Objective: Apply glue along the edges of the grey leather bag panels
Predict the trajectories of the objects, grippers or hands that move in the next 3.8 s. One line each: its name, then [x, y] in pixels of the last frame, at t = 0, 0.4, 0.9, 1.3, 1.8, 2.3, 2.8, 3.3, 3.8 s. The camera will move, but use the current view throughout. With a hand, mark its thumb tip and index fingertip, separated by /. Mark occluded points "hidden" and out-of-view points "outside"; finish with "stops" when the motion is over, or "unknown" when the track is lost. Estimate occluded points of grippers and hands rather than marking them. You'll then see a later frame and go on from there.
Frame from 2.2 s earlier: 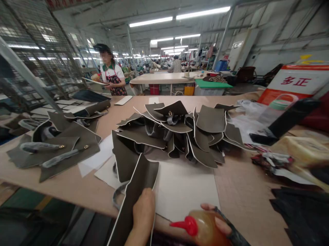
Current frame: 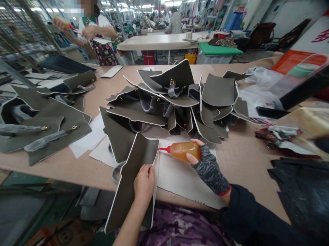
amber glue bottle with red nozzle: [183, 151] [184, 149] [184, 150] [184, 149] [185, 154] [186, 164] [186, 177] [187, 186] [188, 192]
right hand: [189, 154]/[192, 142] [190, 152]/[192, 139] [190, 152]/[191, 139] [190, 151]/[191, 138] [191, 156]/[191, 143] [193, 165]/[193, 151] [194, 177]/[192, 161] [195, 186]/[192, 169] [197, 188]/[192, 174]

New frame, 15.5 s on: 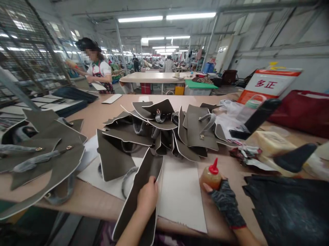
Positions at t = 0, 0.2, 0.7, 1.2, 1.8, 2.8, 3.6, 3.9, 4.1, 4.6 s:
amber glue bottle with red nozzle: hidden [212, 193] [202, 205] [191, 188] [183, 176] [184, 184] [186, 204] [185, 214] [186, 214] [187, 211]
left hand: [155, 184]/[155, 184] [154, 184]/[157, 184] [158, 180]/[158, 181] [157, 179]/[160, 175] stops

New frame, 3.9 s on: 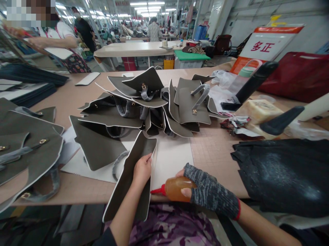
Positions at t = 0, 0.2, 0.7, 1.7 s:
amber glue bottle with red nozzle: [178, 189] [179, 189] [179, 186] [177, 162]
right hand: [185, 189]/[179, 176] [185, 191]/[180, 178] [186, 186]/[181, 175] [181, 164]/[178, 154]

